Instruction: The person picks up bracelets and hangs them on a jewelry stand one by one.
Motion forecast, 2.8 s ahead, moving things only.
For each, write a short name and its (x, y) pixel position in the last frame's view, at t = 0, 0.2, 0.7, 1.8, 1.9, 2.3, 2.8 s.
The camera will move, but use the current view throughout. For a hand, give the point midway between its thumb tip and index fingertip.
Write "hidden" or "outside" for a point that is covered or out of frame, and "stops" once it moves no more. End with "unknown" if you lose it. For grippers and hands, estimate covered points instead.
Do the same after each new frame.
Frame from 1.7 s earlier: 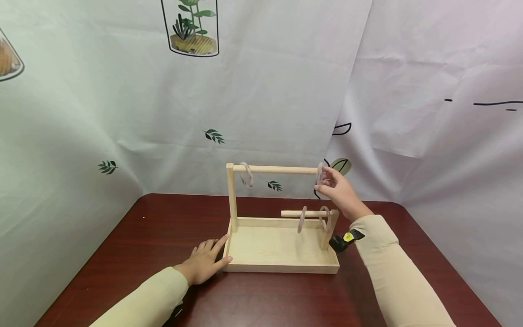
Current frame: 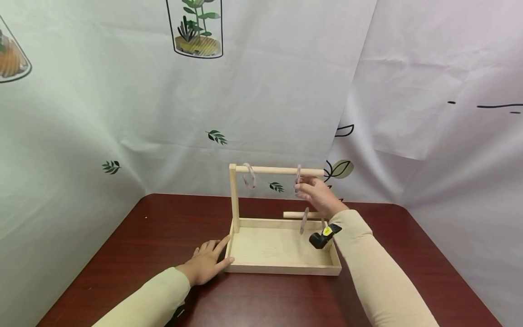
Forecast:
pale pink translucent bracelet: (297, 179) (294, 178) (288, 177) (282, 177) stops
right hand: (293, 183) (290, 181) (282, 180) (276, 180) stops

